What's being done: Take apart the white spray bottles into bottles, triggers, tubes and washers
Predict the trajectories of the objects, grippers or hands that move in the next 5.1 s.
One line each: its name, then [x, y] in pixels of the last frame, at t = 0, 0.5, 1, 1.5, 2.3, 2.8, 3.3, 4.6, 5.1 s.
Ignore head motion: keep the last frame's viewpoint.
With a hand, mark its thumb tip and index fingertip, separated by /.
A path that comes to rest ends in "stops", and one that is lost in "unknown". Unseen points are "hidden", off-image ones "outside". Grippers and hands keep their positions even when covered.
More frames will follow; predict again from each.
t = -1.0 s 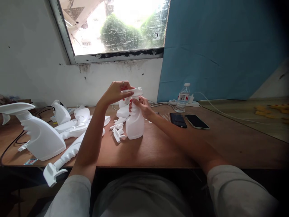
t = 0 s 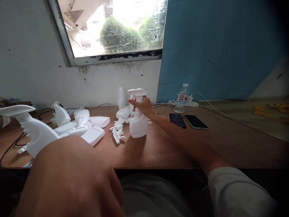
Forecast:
white spray bottle with trigger: [138, 122] [139, 122] [124, 109] [102, 109] [107, 114] [99, 112] stops
white spray trigger head: [118, 137] [118, 137] [118, 137] [118, 137] [118, 137] [118, 137] [118, 137] [145, 131] [143, 132]
left hand: [67, 182]/[80, 179] [120, 134]/[134, 123] [118, 89]/[119, 85] [106, 105]/[106, 102] [113, 114]/[113, 112] [124, 132]/[128, 127] [120, 138]/[120, 133] [147, 132]/[144, 132] [146, 132]/[144, 132]
right hand: [130, 101]/[135, 105] [130, 102]/[133, 105] [133, 100]/[131, 87] [148, 87]/[146, 87] [151, 118]/[144, 121] unknown

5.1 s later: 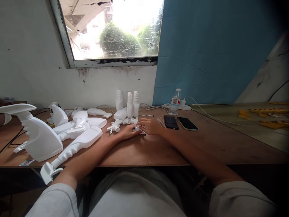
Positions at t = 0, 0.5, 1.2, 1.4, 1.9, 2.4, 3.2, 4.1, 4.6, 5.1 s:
thin translucent dip tube: hidden hidden hidden hidden hidden [158, 121] [148, 101] [143, 104] [141, 104] [135, 105]
left hand: [142, 131]/[140, 132] [139, 131]/[137, 125] [138, 130]/[134, 127] [138, 129]/[134, 126] [139, 131]/[137, 126] [140, 131]/[137, 128] [140, 132]/[138, 129] [140, 131]/[139, 129] [139, 131]/[138, 131] [139, 131]/[138, 131]
right hand: [140, 127]/[137, 128] [139, 129]/[138, 129] [139, 127]/[136, 128] [138, 128]/[133, 125] [144, 119]/[141, 117] [154, 123]/[155, 123] [142, 116]/[143, 114] [138, 120]/[138, 121] [138, 122]/[139, 125] [136, 122]/[140, 125]

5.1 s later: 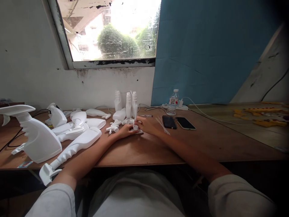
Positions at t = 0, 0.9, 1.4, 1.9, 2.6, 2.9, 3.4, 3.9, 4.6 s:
white plastic bottle body: [119, 115] [119, 115] [121, 114] [113, 109] [100, 109] [104, 108] [131, 110] [141, 121] [144, 125]
white spray trigger head: [137, 130] [135, 127] [141, 119] [154, 108] [167, 102] [164, 103] [156, 108] [161, 102] [154, 96]
thin translucent dip tube: [134, 105] [125, 103] [134, 104] [138, 100] [142, 104] [142, 105] hidden hidden hidden
left hand: [138, 132]/[137, 131] [135, 123]/[134, 128] [127, 115]/[123, 111] [115, 111]/[111, 109] [95, 115]/[100, 104] [97, 115]/[104, 104] [123, 117]/[130, 104] [139, 127]/[143, 112] [142, 130]/[144, 116]
right hand: [135, 122]/[139, 125] [140, 129]/[131, 122] [143, 122]/[137, 113] [151, 110]/[152, 103] [167, 101]/[166, 104] [163, 103]/[162, 105] [154, 108]/[152, 108] [159, 105]/[157, 103] [154, 100]/[153, 99]

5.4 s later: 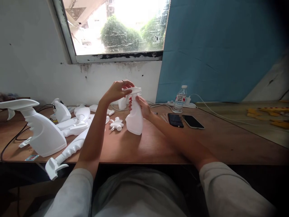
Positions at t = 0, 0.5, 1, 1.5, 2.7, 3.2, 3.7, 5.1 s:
left hand: [132, 91]/[134, 89] [132, 90]/[133, 90] [133, 86]/[130, 86] [134, 91]/[133, 91] [134, 93]/[130, 93] [134, 93]/[130, 93] [135, 93]/[130, 93] [139, 90]/[137, 89]
right hand: [136, 96]/[131, 99] [137, 97]/[131, 99] [139, 95]/[131, 101] [137, 98]/[132, 100] [133, 99]/[130, 101] [134, 100]/[131, 102] [134, 100]/[132, 102] [130, 100]/[130, 104]

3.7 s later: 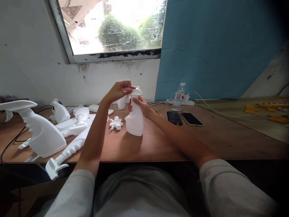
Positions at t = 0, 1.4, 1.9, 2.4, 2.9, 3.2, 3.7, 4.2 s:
white plastic bottle body: [135, 122] [134, 123] [135, 126] [129, 119] [95, 98] [90, 105] [88, 103] [91, 105]
white spray trigger head: [135, 92] [135, 90] [131, 90] [119, 88] [92, 83] [99, 97] [103, 110] [103, 111]
left hand: [133, 91]/[129, 92] [138, 89]/[136, 87] [130, 88]/[129, 89] [119, 85]/[117, 84] [91, 85]/[92, 84] [98, 97]/[99, 95] [105, 101]/[105, 103] [124, 114]/[125, 113]
right hand: [133, 98]/[131, 101] [128, 99]/[129, 103] [125, 101]/[126, 103] [126, 107]/[125, 101] [137, 121]/[135, 117] [138, 126]/[135, 121] [144, 131]/[139, 127] [143, 120]/[141, 117]

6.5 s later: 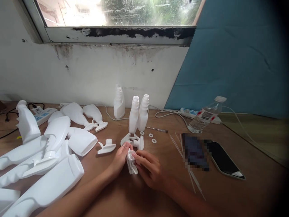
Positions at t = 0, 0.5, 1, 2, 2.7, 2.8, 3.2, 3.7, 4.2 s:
white spray trigger head: [131, 162] [141, 163] [142, 170] [144, 171] [142, 167] [142, 167] stops
small white washer: [133, 154] [143, 156] hidden hidden hidden hidden hidden hidden hidden
bunch of thin translucent tubes: [188, 166] [188, 166] [188, 166] [188, 166] [188, 166] [188, 167] [168, 163] stops
left hand: [129, 143]/[132, 151] [139, 168]/[142, 154] [138, 169]/[142, 164] [137, 168]/[141, 167] [139, 173]/[142, 161] [140, 174]/[143, 162] stops
right hand: [140, 165]/[132, 156] [143, 161]/[145, 160] [144, 167]/[137, 164] [147, 166]/[137, 165] [178, 145]/[183, 145] [178, 145]/[184, 146] [166, 143]/[168, 149] [168, 145]/[170, 151] [169, 145]/[170, 150]

